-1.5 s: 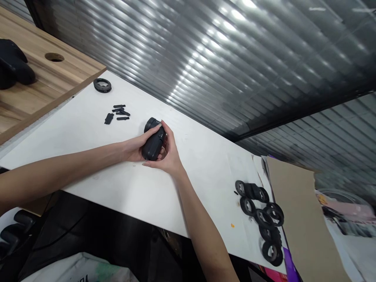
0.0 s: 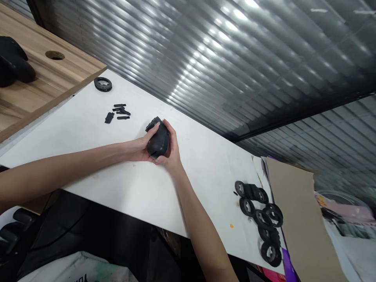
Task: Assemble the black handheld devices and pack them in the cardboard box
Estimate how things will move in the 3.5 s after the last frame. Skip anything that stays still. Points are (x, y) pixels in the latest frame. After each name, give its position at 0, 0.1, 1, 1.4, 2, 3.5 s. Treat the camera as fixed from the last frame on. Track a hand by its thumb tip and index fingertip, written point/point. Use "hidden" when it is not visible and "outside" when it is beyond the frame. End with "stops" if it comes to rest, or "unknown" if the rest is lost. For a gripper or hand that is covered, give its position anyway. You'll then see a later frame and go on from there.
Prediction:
black handheld device: (158, 139) (158, 139) (158, 139) (155, 144) stops
left hand: (162, 121)/(172, 141) (161, 120)/(172, 140) (165, 130)/(168, 140) (163, 159)/(168, 150) (163, 165)/(165, 156) (162, 168)/(163, 160)
right hand: (157, 161)/(161, 119) (155, 161)/(160, 119) (165, 149)/(164, 117) (160, 141)/(161, 120) (157, 143)/(158, 123) (161, 141)/(162, 119)

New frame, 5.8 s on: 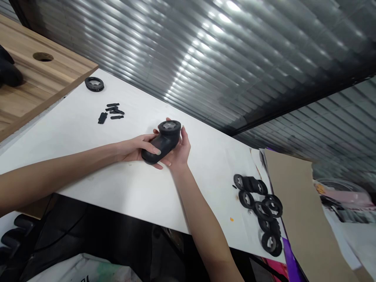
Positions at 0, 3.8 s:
black handheld device: (162, 143) outside
right hand: (184, 123)/(167, 120) outside

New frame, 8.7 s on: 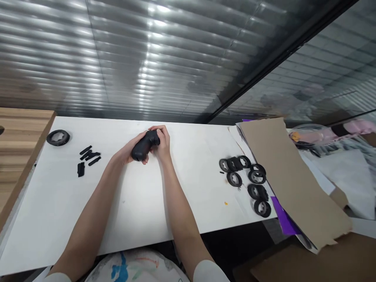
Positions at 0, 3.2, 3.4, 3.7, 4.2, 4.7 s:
black handheld device: (143, 146) (148, 149) (149, 150) (153, 153) stops
black plastic ring: (155, 137) (163, 143) (165, 144) (168, 146) stops
left hand: (147, 131)/(154, 137) (151, 132)/(152, 144) (153, 135)/(153, 143) (159, 140)/(162, 140) stops

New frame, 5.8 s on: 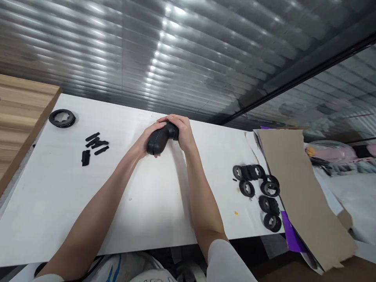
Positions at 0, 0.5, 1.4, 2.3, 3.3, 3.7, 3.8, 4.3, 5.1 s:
left hand: (165, 123)/(167, 127) (162, 123)/(165, 127) (166, 127)/(169, 133) (162, 125)/(169, 137) (165, 125)/(170, 130) (166, 126)/(169, 129) (164, 125)/(169, 133) (160, 125)/(167, 134) (163, 126)/(166, 139)
right hand: (167, 116)/(161, 124) (166, 120)/(156, 120) (170, 107)/(156, 122) (167, 118)/(158, 119) (174, 117)/(160, 118) (172, 110)/(159, 124) (169, 110)/(158, 124) (165, 116)/(158, 126) (173, 107)/(160, 123)

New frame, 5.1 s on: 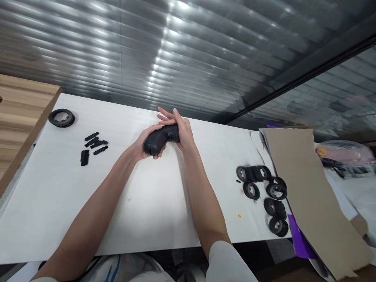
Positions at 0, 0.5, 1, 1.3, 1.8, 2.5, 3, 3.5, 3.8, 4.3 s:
black handheld device: (157, 139) (156, 139) (159, 140) (161, 140) (162, 141) (158, 141) (151, 130) (149, 129) (152, 130) (158, 131)
black plastic ring: (176, 133) (178, 134) (177, 134) (178, 133) (176, 132) (172, 131) (167, 126) (163, 120) (164, 120) (168, 119)
left hand: (163, 125)/(166, 138) (162, 125)/(167, 138) (163, 125)/(168, 137) (165, 123)/(171, 130) (164, 123)/(169, 126) (162, 122)/(168, 128) (157, 116)/(150, 116) (151, 112)/(158, 121) (162, 120)/(154, 116) (157, 116)/(156, 112)
right hand: (173, 105)/(161, 123) (176, 103)/(175, 131) (169, 107)/(168, 128) (168, 114)/(161, 121) (169, 117)/(161, 124) (170, 118)/(162, 124) unknown

